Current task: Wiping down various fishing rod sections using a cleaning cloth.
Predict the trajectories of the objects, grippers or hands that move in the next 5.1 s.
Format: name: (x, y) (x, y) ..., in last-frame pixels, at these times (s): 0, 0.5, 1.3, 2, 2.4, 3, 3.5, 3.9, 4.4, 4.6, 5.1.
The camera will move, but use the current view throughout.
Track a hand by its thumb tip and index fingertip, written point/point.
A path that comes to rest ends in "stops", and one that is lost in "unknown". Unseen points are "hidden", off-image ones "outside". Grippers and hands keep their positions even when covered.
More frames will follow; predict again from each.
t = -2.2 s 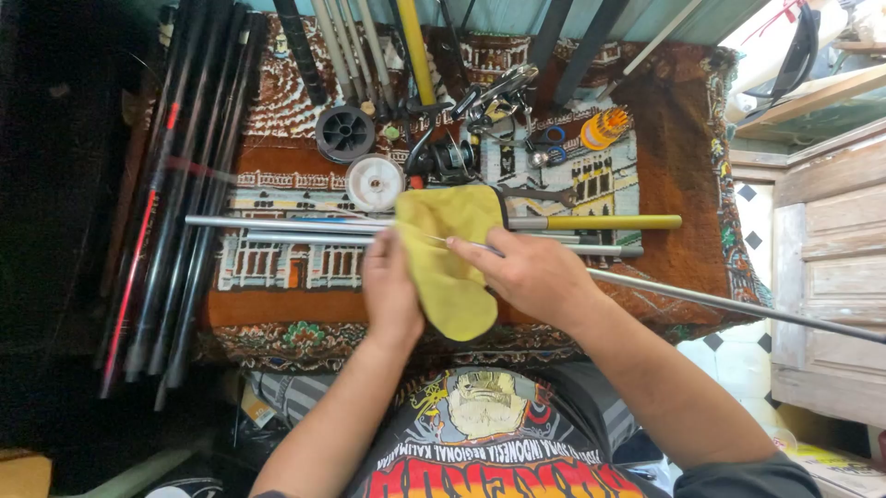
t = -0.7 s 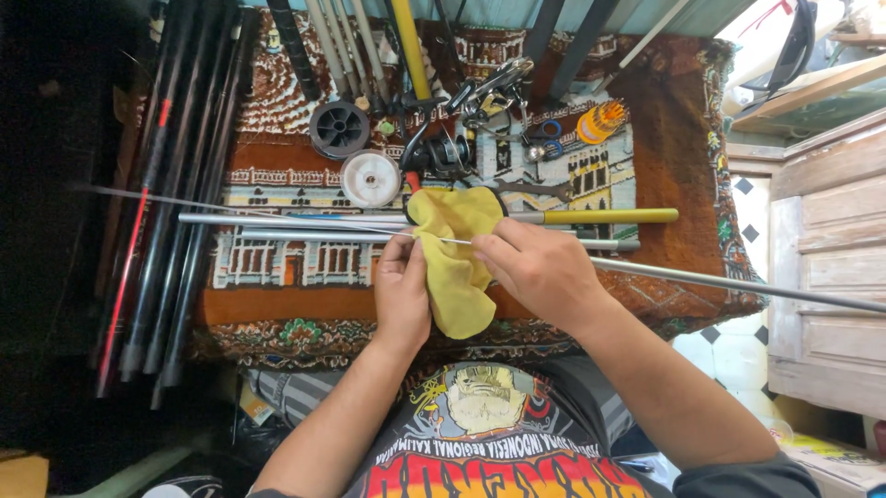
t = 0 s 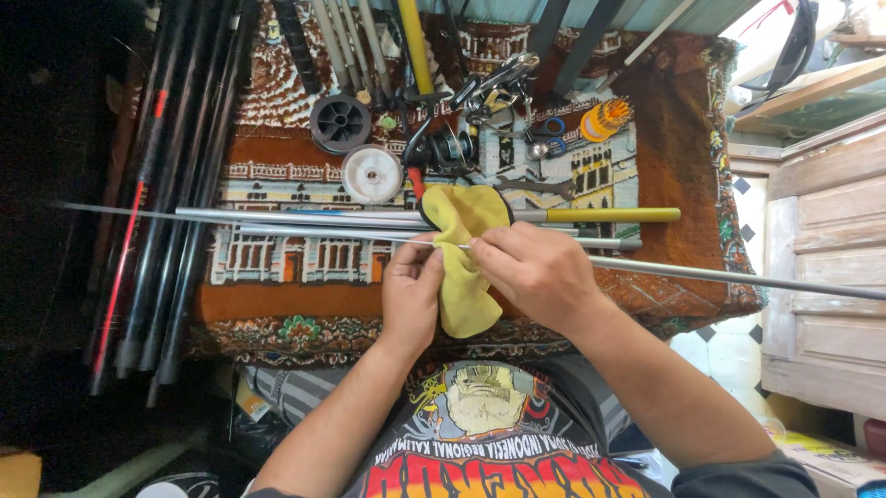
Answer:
thin silver telescopic rod section: (602, 261) (602, 263) (609, 268) (609, 264) (607, 269) (612, 269) (608, 274) (614, 276) (614, 271) stops
left hand: (440, 249)/(442, 238) (436, 251)/(436, 239) (403, 237)/(408, 235) (409, 234)/(412, 236) (404, 233)/(404, 235) (410, 231)/(413, 234) (443, 249)/(444, 254) (439, 248)/(443, 254) (393, 234)/(396, 233) (436, 240)/(436, 240) (409, 235)/(412, 238)
right hand: (477, 255)/(471, 246) (479, 257)/(468, 253) (490, 258)/(473, 246) (495, 253)/(472, 240) (492, 256)/(476, 244) (496, 252)/(478, 241) (483, 263)/(466, 253) (485, 261)/(468, 253) (491, 258)/(477, 247) (478, 258)/(465, 247) (490, 255)/(477, 245)

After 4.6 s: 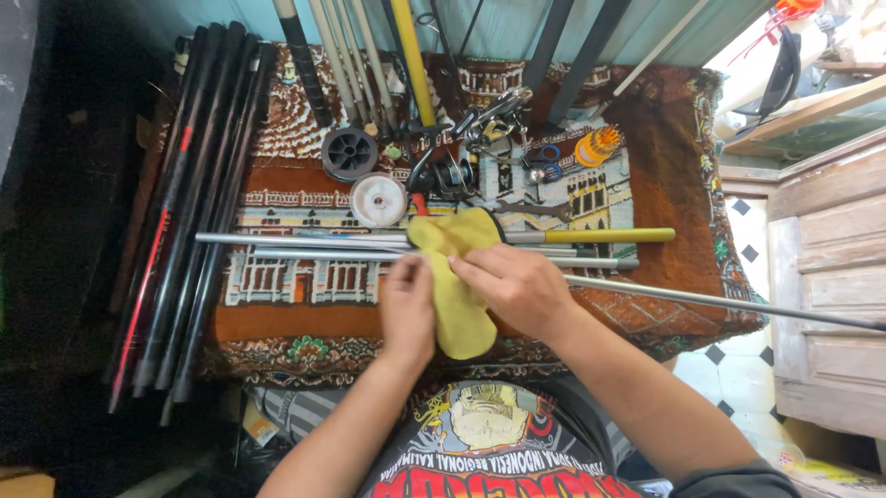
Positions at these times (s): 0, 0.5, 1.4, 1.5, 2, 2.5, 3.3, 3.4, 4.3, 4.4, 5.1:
yellow cleaning cloth: (454, 285) (443, 280) (448, 281) (460, 287) (448, 283) (436, 276) (437, 275) (454, 286) (462, 290) stops
left hand: (429, 258)/(429, 258) (403, 255)/(406, 257) (413, 254)/(418, 256) (437, 264)/(441, 269) (410, 257)/(416, 259) (381, 246)/(387, 249) (386, 247)/(390, 249) (423, 258)/(423, 261) (446, 272)/(448, 276) (454, 273)/(453, 275) (443, 272)/(446, 267)
right hand: (467, 274)/(455, 264) (479, 270)/(466, 261) (484, 267)/(466, 258) (473, 275)/(458, 266) (487, 270)/(472, 264) (484, 267)/(468, 258) (484, 269)/(470, 260) (473, 272)/(457, 263) stops

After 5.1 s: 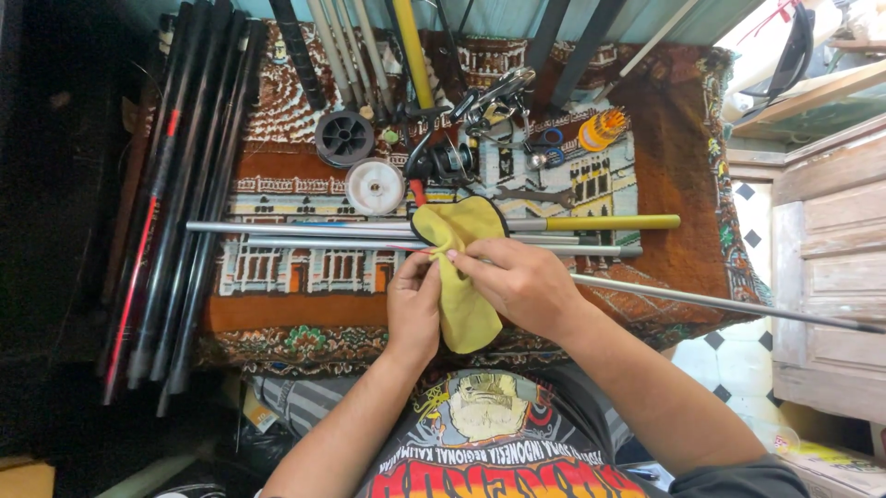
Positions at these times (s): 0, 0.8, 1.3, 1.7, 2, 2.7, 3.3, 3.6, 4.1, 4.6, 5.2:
left hand: (441, 260)/(444, 255) (425, 254)/(426, 253) (420, 253)/(421, 255) (423, 256)/(424, 260) (429, 252)/(432, 257) (429, 261)/(433, 260) (433, 264)/(435, 260) (448, 268)/(449, 266) (434, 262)/(436, 264) (399, 254)/(402, 259) (445, 261)/(443, 261)
right hand: (469, 267)/(458, 259) (471, 271)/(456, 260) (473, 270)/(458, 259) (473, 271)/(457, 259) (474, 268)/(457, 256) (484, 275)/(455, 265) (486, 277)/(472, 270) (480, 277)/(467, 272) (479, 273)/(468, 267) (488, 270)/(479, 262) (472, 273)/(460, 264)

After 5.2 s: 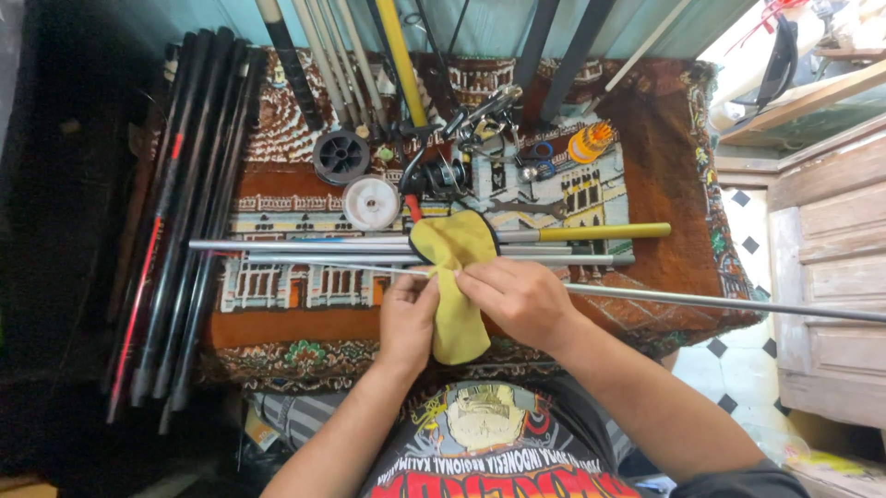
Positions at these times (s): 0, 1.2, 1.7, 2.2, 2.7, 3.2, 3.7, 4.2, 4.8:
thin silver telescopic rod section: (583, 289) (595, 290) (603, 292) (607, 290) (609, 281) (600, 282) (592, 281) (587, 284) (600, 278)
left hand: (442, 274)/(440, 274) (460, 287)/(455, 275) (441, 289)/(380, 243) (440, 287)/(364, 244) (477, 291)/(453, 244) (462, 273)/(455, 258) (464, 270)/(461, 254) (448, 269)/(452, 271) (411, 253)/(417, 247)
right hand: (467, 284)/(455, 276) (477, 280)/(471, 275) (485, 279)/(478, 271) (489, 273)/(484, 268) (489, 269)/(483, 264) (483, 266)/(469, 262) (473, 266)/(465, 261) (469, 274)/(466, 271) (490, 271)/(484, 265)

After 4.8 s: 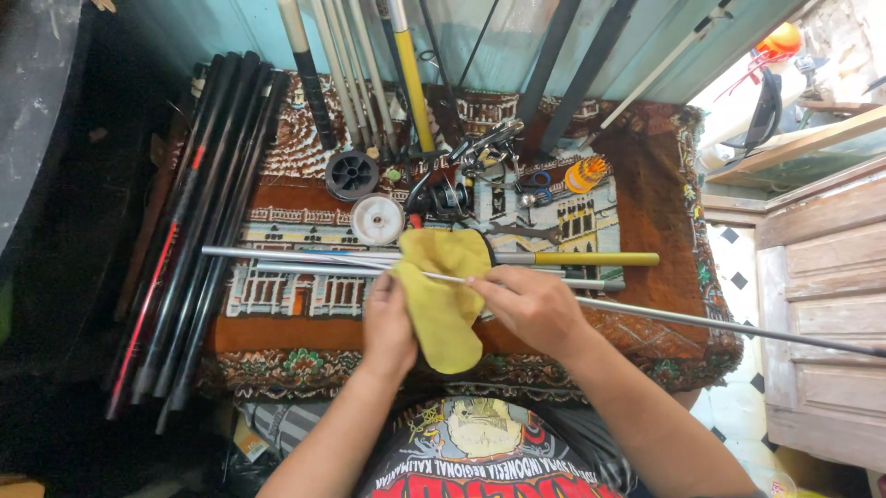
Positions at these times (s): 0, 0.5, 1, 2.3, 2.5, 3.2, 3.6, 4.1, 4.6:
yellow cleaning cloth: (443, 297) (430, 290) (425, 292) (452, 311) (442, 307) (458, 312) (454, 307) (439, 299) (441, 298)
thin silver telescopic rod section: (590, 303) (598, 305) (604, 312) (587, 331) (598, 326) (590, 323) (592, 317) stops
left hand: (407, 270)/(413, 264) (382, 264)/(388, 259) (379, 261)/(384, 258) (450, 292)/(450, 295) (420, 286)/(424, 286) (443, 289)/(446, 293) (438, 291)/(441, 292) (405, 276)/(409, 278) (404, 277)/(410, 278)
right hand: (483, 292)/(477, 285) (493, 292)/(482, 284) (497, 294)/(483, 286) (474, 312)/(464, 304) (490, 307)/(475, 296) (476, 306)/(465, 294) (479, 304)/(465, 294) stops

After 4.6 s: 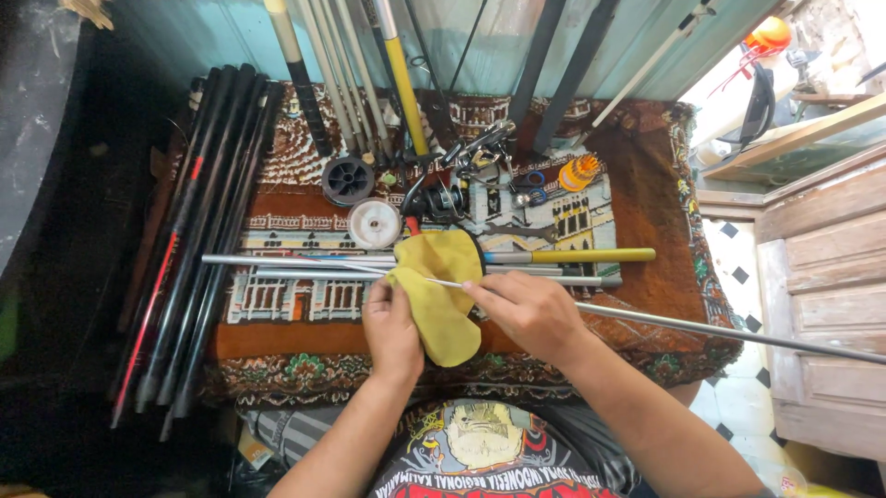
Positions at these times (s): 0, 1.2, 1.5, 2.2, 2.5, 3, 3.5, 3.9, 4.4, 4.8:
yellow cleaning cloth: (439, 296) (488, 293) (490, 285) (443, 267) (445, 265) (439, 253) (438, 249) (432, 248) (428, 238) (431, 234)
thin silver telescopic rod section: (592, 308) (617, 280) (619, 269) (603, 249) (597, 247) (597, 254) (594, 247) (592, 241) (588, 225) (578, 217)
left hand: (402, 276)/(408, 277) (474, 285)/(483, 271) (476, 274)/(483, 258) (434, 250)/(440, 242) (438, 250)/(441, 249) (417, 227)/(418, 225) (419, 228)/(424, 225) (402, 217)/(410, 211) (399, 206)/(403, 204) (410, 204)/(413, 204)
right hand: (480, 297)/(467, 286) (506, 276)/(491, 269) (500, 270)/(490, 260) (460, 254)/(448, 243) (459, 255)/(446, 246) (470, 241)/(449, 228) (473, 236)/(452, 223) (474, 235)/(455, 219) (474, 223)/(459, 209) (467, 216)/(453, 204)

